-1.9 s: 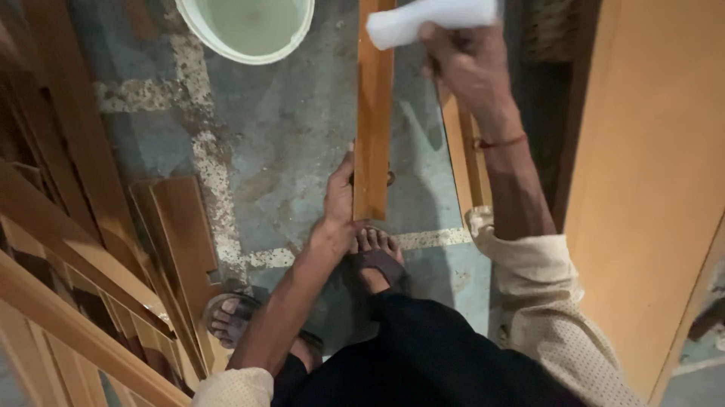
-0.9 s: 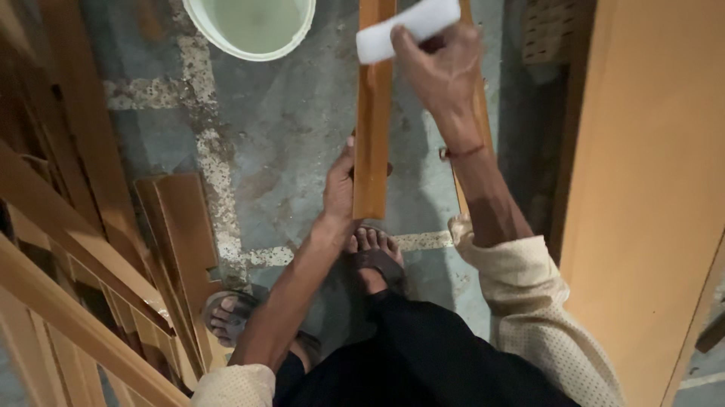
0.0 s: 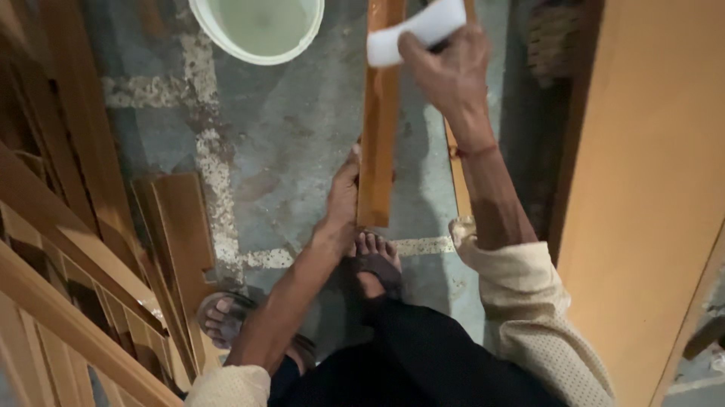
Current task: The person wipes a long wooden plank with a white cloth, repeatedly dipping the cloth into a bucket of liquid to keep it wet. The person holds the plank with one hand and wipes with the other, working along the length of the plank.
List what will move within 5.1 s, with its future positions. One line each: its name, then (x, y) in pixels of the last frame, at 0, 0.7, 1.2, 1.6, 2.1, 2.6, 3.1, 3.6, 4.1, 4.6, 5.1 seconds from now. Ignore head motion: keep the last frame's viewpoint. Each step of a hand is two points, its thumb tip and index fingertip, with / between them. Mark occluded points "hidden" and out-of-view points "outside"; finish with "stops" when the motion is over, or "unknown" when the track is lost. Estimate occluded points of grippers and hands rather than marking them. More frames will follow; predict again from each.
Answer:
white folded cloth: (417, 32) (432, 121) (453, 124) (453, 136) (448, 159) (425, 186) (435, 184) (439, 183) (448, 184) (462, 199) (488, 124)
long brown angled plank: (381, 107) (384, 97) (381, 104) (383, 109) (382, 120) (391, 126) (397, 134) (399, 136) (415, 123) (398, 117) (392, 110)
left hand: (355, 149)/(376, 133) (354, 143)/(385, 150) (358, 145)/(379, 141) (361, 153)/(367, 134) (361, 157)/(369, 136) (374, 161)/(377, 138) (382, 187)/(370, 137) (383, 211)/(368, 152) (353, 154)/(376, 146) (369, 154)/(396, 154) (362, 153)/(375, 125)
right hand: (409, 39)/(415, 39) (416, 124)/(417, 110) (440, 123)/(437, 122) (445, 136)/(442, 126) (446, 165)/(445, 140) (405, 220)/(424, 170) (414, 218)/(430, 169) (416, 219)/(433, 170) (420, 214)/(447, 166) (431, 228)/(467, 183) (500, 134)/(478, 120)

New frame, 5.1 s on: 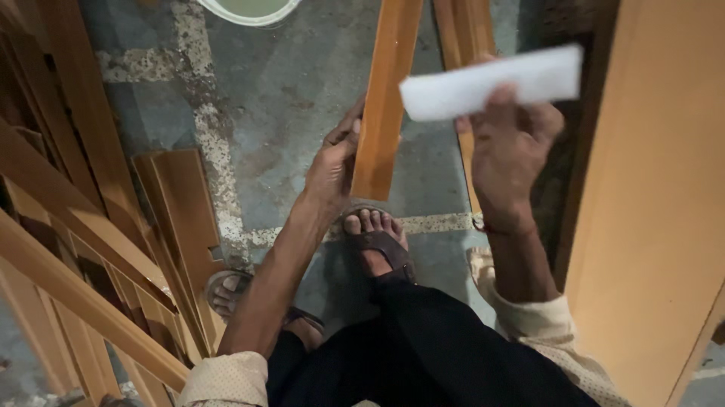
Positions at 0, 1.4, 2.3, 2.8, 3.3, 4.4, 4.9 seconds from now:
white folded cloth: (491, 84) (454, 96) hidden outside outside outside (516, 48)
long brown angled plank: (390, 77) (401, 65) (426, 27) (449, 2) (451, 15) (445, 29) (435, 36)
left hand: (358, 123)/(373, 94) (371, 127)/(384, 117) (396, 137)/(419, 136) (407, 133)/(426, 130) (407, 147)/(417, 117) (408, 147)/(416, 115) (406, 144)/(421, 120)
right hand: (503, 94)/(480, 81) (432, 113)/(440, 96) unknown

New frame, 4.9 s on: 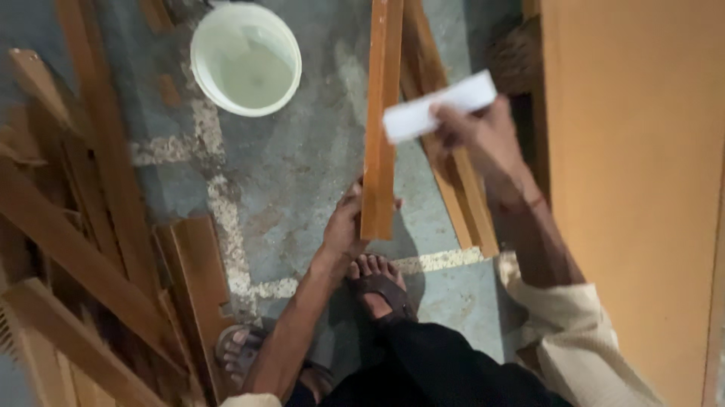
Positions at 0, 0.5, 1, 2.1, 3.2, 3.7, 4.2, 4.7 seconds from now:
white folded cloth: (438, 106) (401, 182) (408, 135) (366, 133) (424, 157) (406, 233) (408, 221) (427, 167)
long brown angled plank: (382, 102) (379, 121) (382, 118) (386, 143) (378, 137) (378, 143) (378, 143) (393, 147)
left hand: (367, 187)/(381, 167) (369, 188)/(379, 167) (362, 185)/(369, 156) (368, 193)/(382, 189) (359, 187)/(380, 185) (359, 189)/(377, 192) (364, 191)/(379, 193) (373, 190)/(380, 204)
right hand: (440, 111)/(435, 108) (400, 193)/(398, 186) (399, 142)/(401, 134) (367, 148)/(372, 126) (408, 157)/(407, 149) (402, 233)/(393, 219) (397, 224)/(391, 213) (413, 168)/(416, 154)

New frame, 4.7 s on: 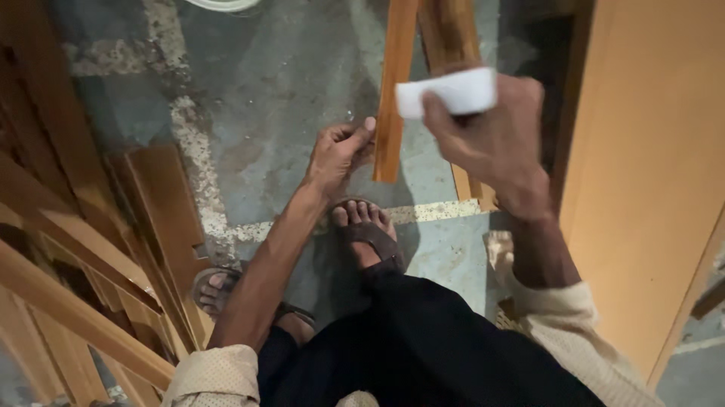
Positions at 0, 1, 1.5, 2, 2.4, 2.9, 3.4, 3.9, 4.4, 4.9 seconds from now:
white folded cloth: (445, 93) (437, 129) (463, 151) (463, 161) (409, 183) (421, 168) (438, 169) (427, 156) (458, 132) (541, 160)
long brown angled plank: (397, 68) (398, 78) (399, 79) (398, 76) (399, 72) (406, 66) (409, 59) outside outside outside
left hand: (369, 121)/(376, 139) (376, 118)/(387, 138) (379, 118)/(384, 140) (376, 115)/(386, 132) (381, 118)/(381, 140) (386, 124)/(385, 144) (383, 117)/(389, 137) (357, 101)/(366, 112) (337, 113)/(360, 99) (470, 42)/(482, 11)
right hand: (427, 93)/(433, 74) (423, 131)/(424, 113) (442, 152)/(445, 133) (441, 165)/(441, 147) (393, 190)/(393, 180) (407, 173)/(404, 160) (420, 178)/(413, 158) (425, 166)/(410, 144) (447, 139)/(447, 116) (534, 158)/(536, 142)

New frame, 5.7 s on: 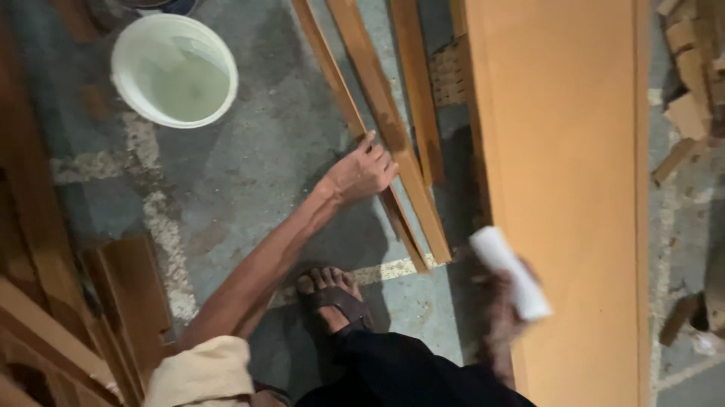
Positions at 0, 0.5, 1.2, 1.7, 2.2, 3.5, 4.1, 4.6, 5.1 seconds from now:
white folded cloth: (510, 272) (620, 238) (283, 107) (97, 63) (165, 66) (227, 20) (317, 75) (339, 73) (327, 50)
long brown angled plank: (356, 127) (159, 135) (2, 91) (3, 195) (41, 170) (161, 310) (233, 265) (248, 225) (273, 217)
left hand: (387, 170)/(382, 169) (270, 154)/(247, 97) (184, 186)/(154, 166) (139, 216)/(143, 209) (184, 230)/(225, 225) (124, 390)/(147, 406) (182, 343)/(211, 367) (207, 304)/(233, 331) (235, 319)/(263, 337)
right hand: (503, 269)/(517, 256) (511, 217)/(527, 207) (276, 116)/(283, 89) (107, 63)/(80, 40) (167, 78)/(151, 65) outside/(245, 5) (336, 48)/(326, 51) (353, 59)/(352, 61) (329, 40)/(341, 32)

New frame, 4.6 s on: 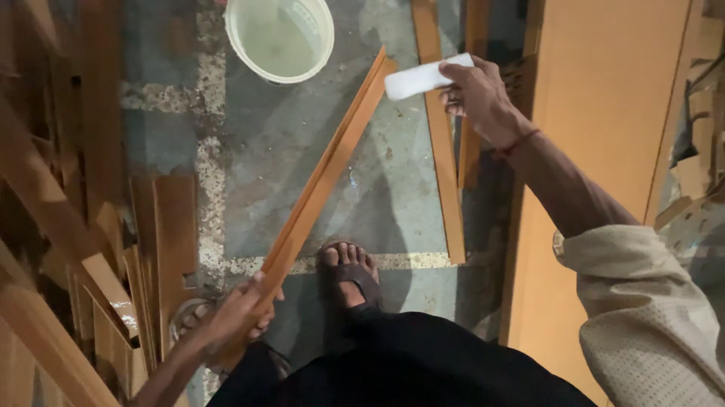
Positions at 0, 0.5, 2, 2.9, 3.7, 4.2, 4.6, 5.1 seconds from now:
white folded cloth: (428, 77) (417, 54) (367, 166) (278, 32) (323, 54) (349, 67) (410, 103) (413, 54)
long brown angled plank: (312, 203) (331, 201) (337, 216) (339, 200) (346, 186) (330, 187) (337, 176) (340, 179)
left hand: (259, 272)/(276, 302) (282, 291)/(301, 313) (290, 310)/(309, 334) (292, 303)/(317, 308) (297, 313)/(311, 311) (282, 312)/(309, 301) (279, 308)/(308, 297) (288, 321)/(309, 319)
right hand: (447, 66)/(441, 68) (422, 45)/(433, 40) (365, 175)/(380, 167) (285, 51)/(268, 23) unknown

